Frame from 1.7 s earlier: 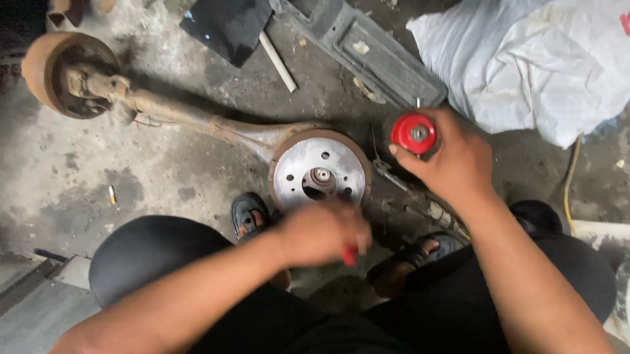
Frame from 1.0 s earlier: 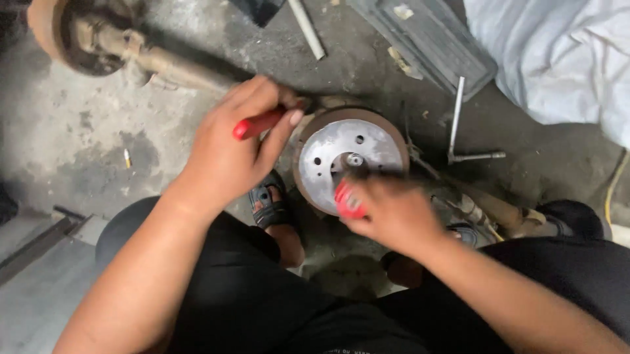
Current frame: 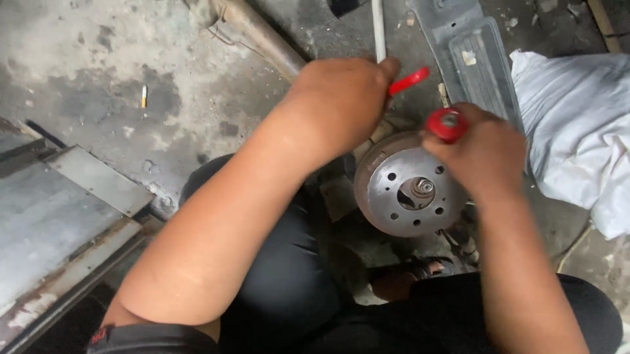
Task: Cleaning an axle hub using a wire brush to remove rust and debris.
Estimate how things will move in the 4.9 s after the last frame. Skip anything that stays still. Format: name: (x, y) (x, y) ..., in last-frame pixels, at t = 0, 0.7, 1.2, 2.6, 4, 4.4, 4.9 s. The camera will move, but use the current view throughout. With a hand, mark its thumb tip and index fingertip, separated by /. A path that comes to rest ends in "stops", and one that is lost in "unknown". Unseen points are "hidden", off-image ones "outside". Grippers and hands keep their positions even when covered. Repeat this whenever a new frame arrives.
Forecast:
red cup wire brush: (447, 125) (372, 166) (390, 145) (380, 199) (419, 188) (448, 173) (413, 184)
red-handled wire brush: (402, 85) (410, 75) (416, 74) (420, 101) (415, 105) (418, 109) (420, 111)
left hand: (360, 97)/(382, 81) (361, 96)/(386, 61) (374, 102)/(393, 57) (387, 108)/(386, 100) (393, 115)/(404, 97) (404, 123)/(406, 104) (403, 122)/(408, 106)
right hand: (420, 138)/(447, 121) (366, 190)/(376, 155) (379, 159)/(398, 131) (372, 213)/(380, 180) (406, 204)/(431, 182) (427, 191)/(463, 167) (397, 198)/(419, 171)

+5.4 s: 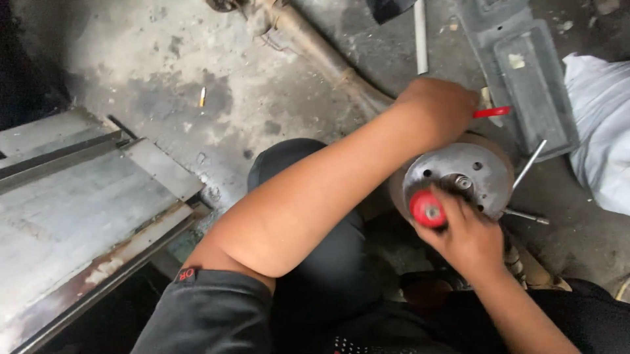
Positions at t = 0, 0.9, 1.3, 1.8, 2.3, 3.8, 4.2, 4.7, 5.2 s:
red cup wire brush: (428, 206) (435, 211) (433, 213) (489, 225) (515, 200) (470, 227) (475, 224) (456, 168) (443, 175)
red-handled wire brush: (484, 113) (492, 114) (493, 106) (481, 160) (412, 183) (402, 235) (393, 235) (395, 239) (414, 240)
left hand: (449, 119)/(464, 111) (469, 108)/(471, 110) (494, 116)/(492, 103) (488, 169)/(484, 169) (413, 194)/(386, 188) (413, 229)/(411, 220) (401, 227)/(405, 214) (387, 239)/(406, 216) (423, 233)/(426, 223)
right hand: (417, 220)/(435, 188) (421, 225)/(444, 195) (418, 232)/(439, 201) (469, 241)/(501, 223) (491, 211)/(538, 186) (453, 240)/(479, 210) (459, 242)/(487, 216) (436, 181)/(474, 152) (436, 192)/(455, 159)

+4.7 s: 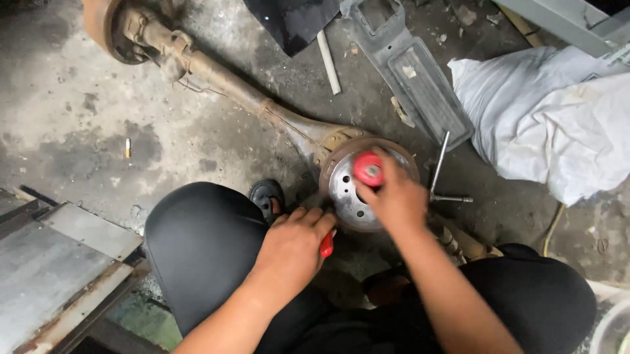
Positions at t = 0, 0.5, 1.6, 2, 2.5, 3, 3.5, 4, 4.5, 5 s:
red cup wire brush: (368, 168) (359, 176) (406, 167) (405, 172) (373, 184) (376, 214) (415, 198) (450, 199) (448, 199) (370, 203)
red-handled wire brush: (326, 243) (335, 239) (339, 220) (342, 197) (347, 183) (348, 187) (356, 206) (359, 198) (364, 195) (330, 182)
left hand: (319, 245)/(332, 219) (342, 231)/(344, 221) (351, 217)/(352, 211) (336, 204)/(347, 177) (355, 187)/(355, 171) (358, 184)/(360, 158) (360, 203)/(368, 180) (356, 194)/(368, 182) (375, 187)/(373, 175) (347, 184)/(349, 171)
right hand: (355, 183)/(379, 152) (358, 193)/(366, 161) (393, 184)/(418, 158) (395, 191)/(416, 165) (367, 199)/(378, 171) (365, 235)/(379, 199) (404, 212)/(427, 194) (436, 214)/(462, 191) (431, 208)/(455, 185) (361, 220)/(372, 185)

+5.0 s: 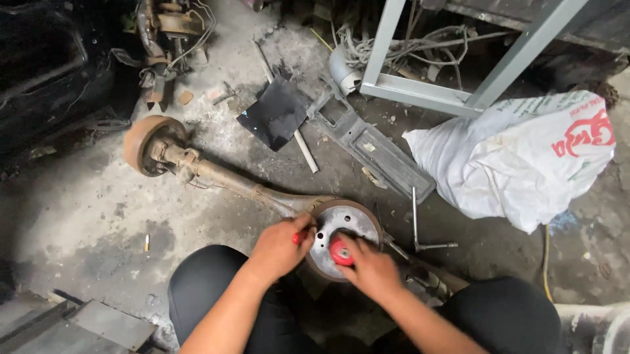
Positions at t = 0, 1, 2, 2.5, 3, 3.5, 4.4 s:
red cup wire brush: (342, 251) (369, 240) (347, 222) (404, 230) (373, 217) (367, 213) (363, 210)
red-handled wire brush: (300, 235) (310, 235) (315, 230) (351, 269) (335, 259) (284, 214) (315, 245)
left hand: (312, 234)/(314, 225) (319, 236)/(311, 226) (323, 227)/(315, 218) (358, 257)/(357, 256) (347, 275)/(332, 274) (304, 201)/(300, 204) (313, 246)/(317, 234)
right hand: (337, 267)/(340, 236) (368, 260)/(374, 234) (339, 240)/(352, 214) (392, 243)/(407, 217) (364, 230)/(374, 203) (361, 226)/(372, 197) (353, 222)/(370, 201)

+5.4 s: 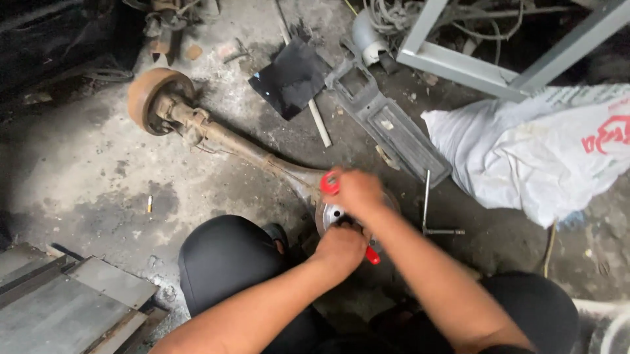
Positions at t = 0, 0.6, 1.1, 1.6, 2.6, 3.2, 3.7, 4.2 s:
red cup wire brush: (331, 183) (405, 191) (410, 197) (383, 227) (359, 240) (322, 203) (344, 170) (392, 192)
red-handled wire brush: (369, 253) (369, 248) (369, 248) (363, 240) (318, 203) (294, 191) (302, 190) (336, 205)
left hand: (355, 240)/(357, 243) (354, 238)/(359, 237) (354, 239)/(358, 238) (353, 240)/(356, 227) (321, 209)/(317, 181) (302, 189)/(294, 178) (307, 195)/(301, 175) (336, 203)/(337, 186)
right hand: (322, 201)/(336, 182) (393, 197)/(406, 179) (400, 204)/(411, 187) (379, 244)/(384, 221) (353, 261)/(364, 233) (317, 219)/(324, 195) (337, 189)/(357, 173) (376, 205)/(393, 182)

